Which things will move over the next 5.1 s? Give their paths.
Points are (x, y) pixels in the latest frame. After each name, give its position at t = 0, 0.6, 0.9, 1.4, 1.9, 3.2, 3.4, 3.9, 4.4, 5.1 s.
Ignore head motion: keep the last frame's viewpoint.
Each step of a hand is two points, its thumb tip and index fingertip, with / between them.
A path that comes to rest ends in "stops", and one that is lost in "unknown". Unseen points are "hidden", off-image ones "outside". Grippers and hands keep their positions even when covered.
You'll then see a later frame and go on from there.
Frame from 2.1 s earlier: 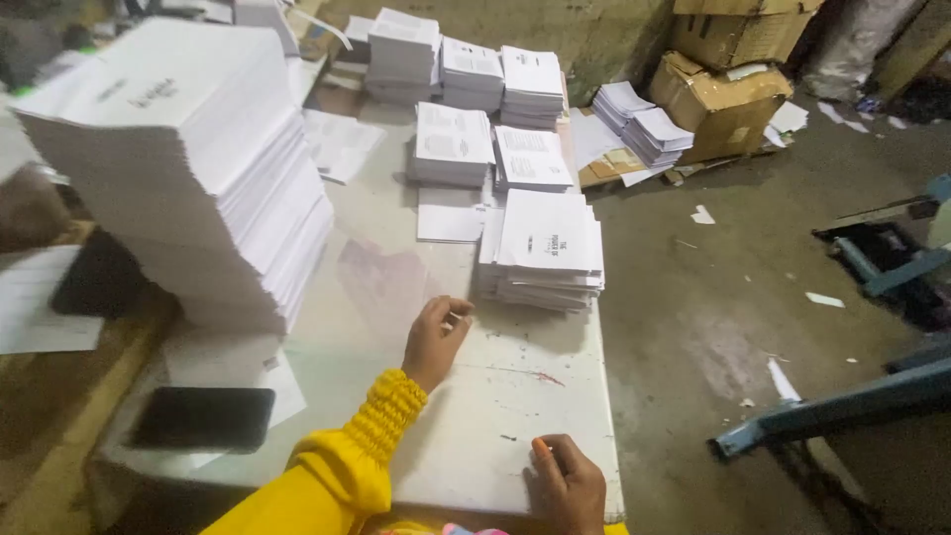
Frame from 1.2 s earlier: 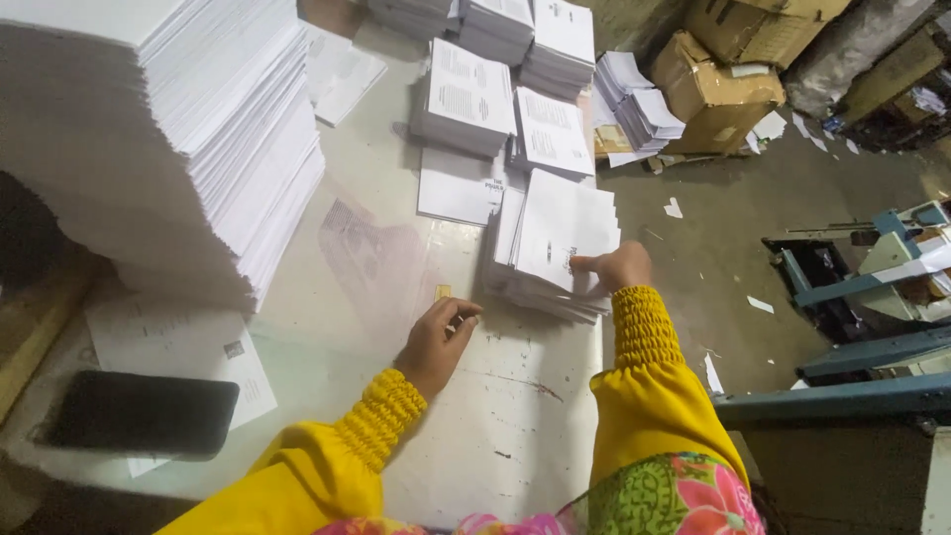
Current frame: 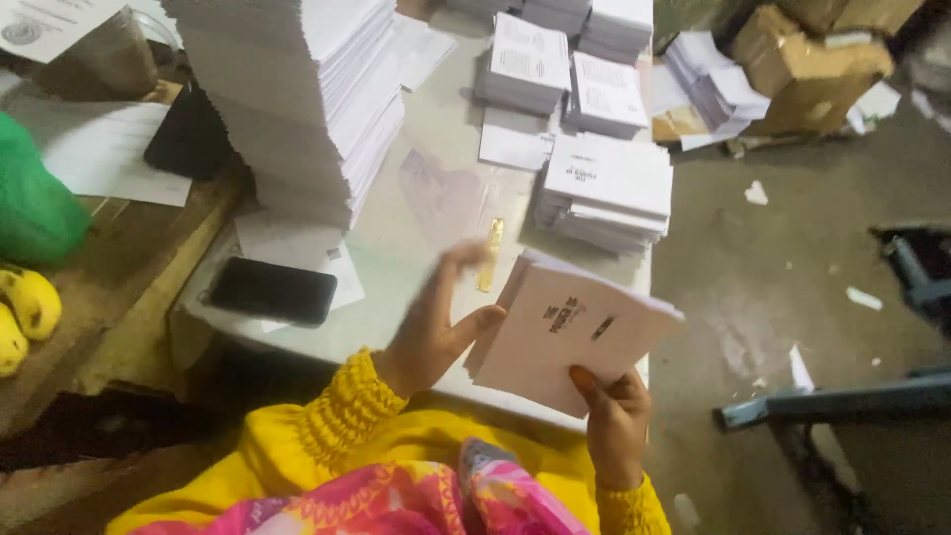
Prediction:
gold metal folding strip: (490, 253) (490, 253) (490, 253) (490, 253) (490, 253) (528, 308) (535, 318) (515, 333) (535, 301) (580, 389)
folded white title sheet: (576, 336) (527, 344) (531, 338) (614, 338) (630, 330) stops
folded sheet with umbrella illustration: hidden hidden hidden (419, 304) (422, 313) (525, 307) (518, 307) (516, 303) (509, 303) (561, 321)
bundle of printed text pages: (513, 305) (479, 342) (477, 331) (396, 306) stops
left hand: (501, 312)/(487, 251) (469, 359)/(467, 337) (459, 351)/(469, 342) (381, 317)/(387, 285) (397, 373)/(405, 336) (498, 326)/(491, 347) (479, 322)/(434, 260) (488, 338)/(482, 311) (481, 334)/(481, 309) (532, 370)/(554, 355)
right hand: (576, 370)/(590, 348) (553, 375)/(580, 359) (552, 367)/(565, 358) (628, 367)/(661, 342) (540, 313)/(554, 299) (560, 301)/(557, 291) (530, 316)/(537, 311) (513, 327)/(519, 320) (534, 291)/(532, 286) (607, 322)/(570, 336)

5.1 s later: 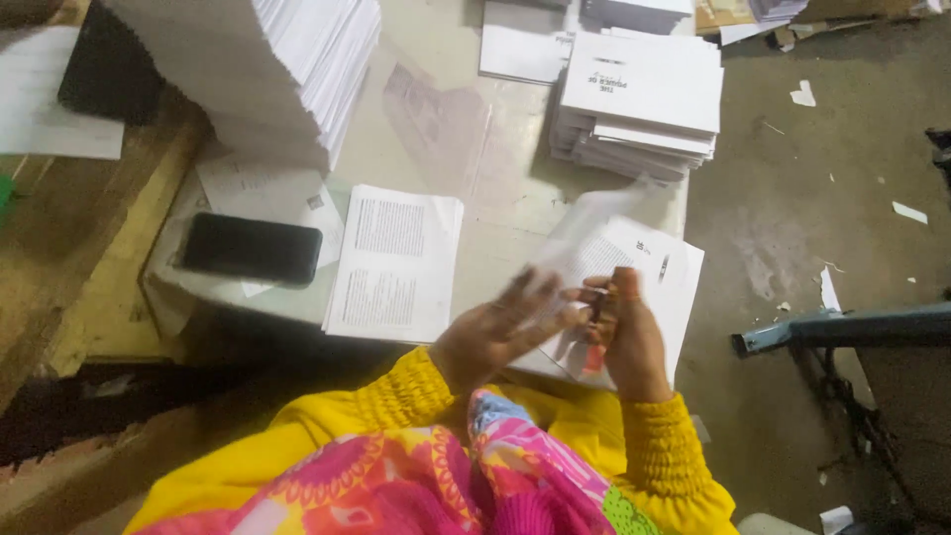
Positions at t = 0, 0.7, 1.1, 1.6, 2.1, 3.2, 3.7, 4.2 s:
gold metal folding strip: (599, 330) (626, 273) (624, 271) (625, 272) (622, 268) (626, 269) (632, 290) (632, 298)
folded sheet with umbrella illustration: (580, 267) (564, 249) (569, 254) stops
left hand: (545, 327)/(572, 312) (500, 277)/(511, 252) (538, 297)/(547, 280) (535, 306)/(547, 273) (533, 304)/(545, 264) (534, 313)/(542, 263) (538, 297)/(544, 268) (541, 311)/(551, 275)
right hand: (635, 267)/(590, 282) (587, 266)/(606, 263) (574, 276)/(599, 264) (574, 276)/(598, 266) (585, 274)/(606, 270) (586, 277)/(603, 270) (579, 308)/(614, 275) (585, 313)/(616, 279)

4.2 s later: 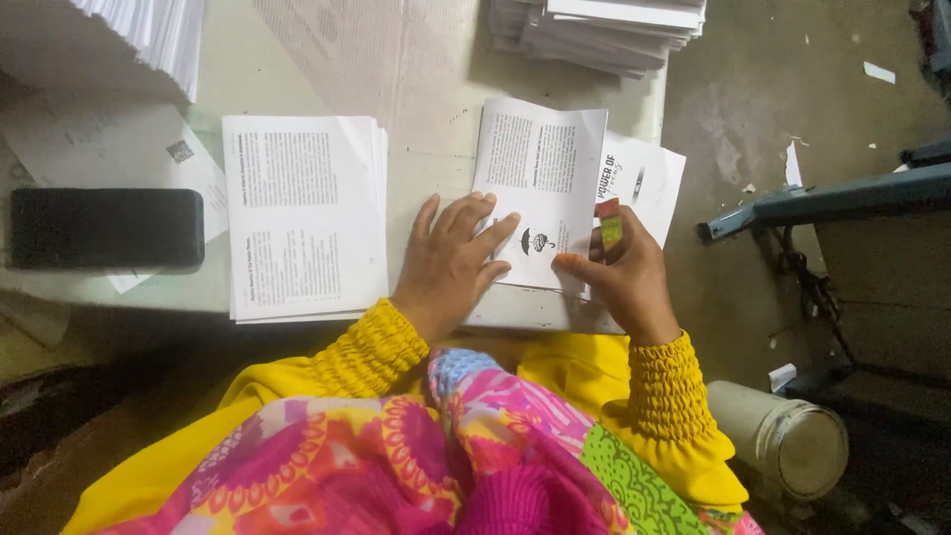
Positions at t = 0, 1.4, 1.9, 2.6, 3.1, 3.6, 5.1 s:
gold metal folding strip: (608, 242) (596, 228) (480, 254) (474, 160) (489, 240) (523, 288) hidden
left hand: (504, 265)/(512, 220) (505, 268)/(517, 224) (491, 267)/(486, 269) (476, 279)/(482, 275) (484, 173)/(497, 148) (489, 262)/(490, 173) (478, 162)/(495, 156)
right hand: (554, 263)/(589, 218) (557, 260)/(580, 209) (480, 246)/(465, 209) (492, 138)/(467, 113) (513, 248)/(468, 218) (498, 299)/(483, 271) (496, 171)/(495, 168)

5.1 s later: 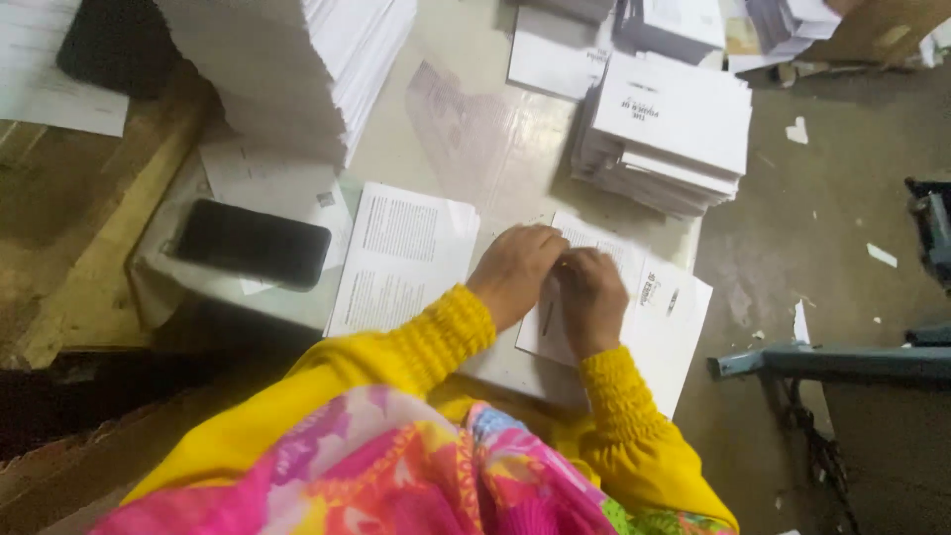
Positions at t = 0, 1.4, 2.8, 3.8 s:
gold metal folding strip: hidden (858, 398) (691, 331) hidden
folded white title sheet: (661, 327) (771, 319) (633, 324) (501, 282)
folded sheet with umbrella illustration: (587, 290) (621, 323) hidden hidden
left hand: (548, 257)/(562, 255) (561, 359)/(580, 286) (381, 327)/(364, 293) (362, 327)/(345, 282)
right hand: (559, 266)/(560, 264) (799, 365)/(816, 383) (634, 342)/(681, 338) (518, 302)/(531, 307)

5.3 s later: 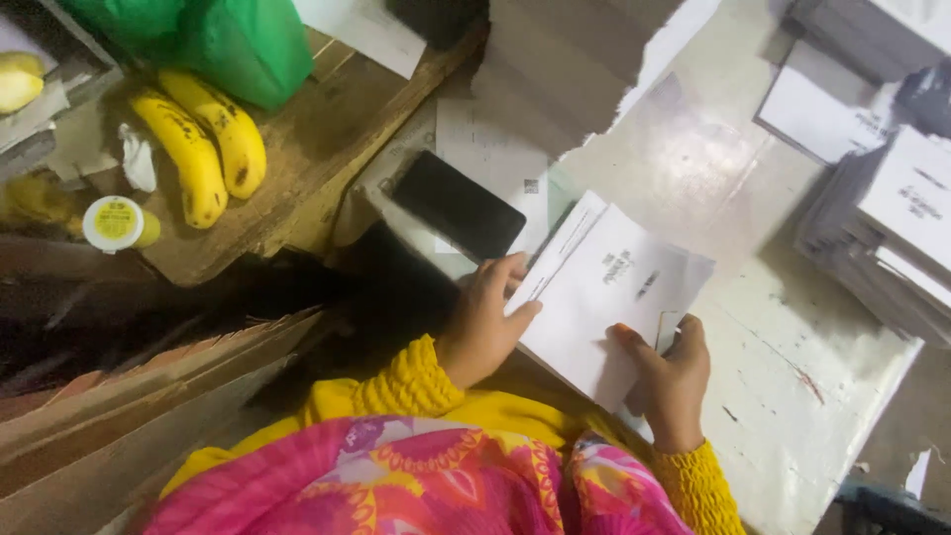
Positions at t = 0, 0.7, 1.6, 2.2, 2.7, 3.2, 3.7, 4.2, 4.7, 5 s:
gold metal folding strip: (667, 333) hidden hidden outside outside (919, 382) (855, 426) (786, 474) (789, 455) (787, 455)
folded white title sheet: (612, 302) (715, 360) (697, 139) stops
bundle of printed text pages: (557, 256) (723, 306) hidden hidden hidden hidden hidden hidden hidden hidden
folded white title sheet: (915, 201) (915, 201) (915, 201) (915, 201) (925, 208) outside (733, 269) (701, 398) (716, 390) (715, 391)
bundle of printed text pages: hidden hidden hidden hidden hidden hidden hidden (672, 391) (675, 366) (695, 373)
left hand: (540, 304)/(524, 260) (655, 345)/(647, 291) (655, 144)/(638, 108) (858, 175)/(893, 158) (845, 216)/(868, 209) outside/(936, 237) (703, 321)/(707, 319) (678, 390)/(696, 369) (659, 385)/(689, 363) (663, 398)/(682, 367)
right hand: (607, 329)/(651, 329) (699, 374)/(728, 352) outside outside outside outside (790, 514)/(789, 513) (725, 442)/(752, 438) (729, 425)/(749, 415) (723, 424)/(746, 426)

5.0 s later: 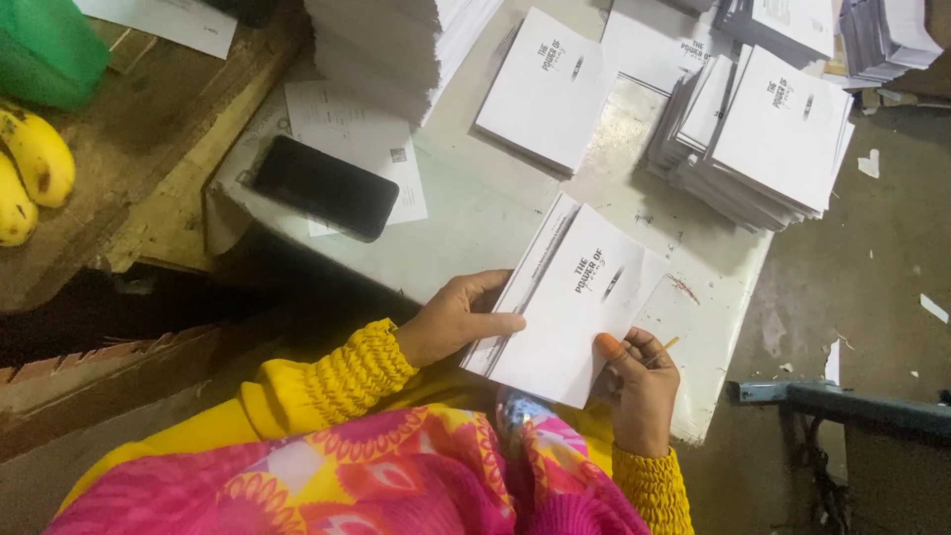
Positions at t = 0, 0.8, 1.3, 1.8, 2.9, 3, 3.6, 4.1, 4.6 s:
gold metal folding strip: (657, 352) (670, 354) (721, 375) (769, 395) (683, 305) (609, 297) (640, 223) (590, 351) (665, 345)
folded white title sheet: (580, 306) (592, 307) (836, 343) (691, 346) (751, 350) stops
folded sheet with umbrella illustration: hidden (524, 255) (490, 234) (497, 238) (609, 272) (608, 268) (580, 268) (598, 273) (617, 275)
bundle of printed text pages: (525, 279) (486, 233) (460, 213) stops
left hand: (524, 318)/(544, 289) (492, 287)/(492, 259) (474, 288)/(488, 246) (461, 285)/(475, 252) (548, 300)/(516, 229) (544, 305)/(510, 232) (540, 307)/(519, 305) (551, 305)/(525, 287) (560, 322)/(579, 307)
right hand: (603, 339)/(623, 337) (623, 340)/(639, 331) (838, 429)/(864, 406) (723, 371)/(734, 367) (674, 330)/(670, 297) (604, 307)/(603, 283) (643, 231)/(651, 232) (572, 359)/(565, 364) (700, 313)/(651, 308)

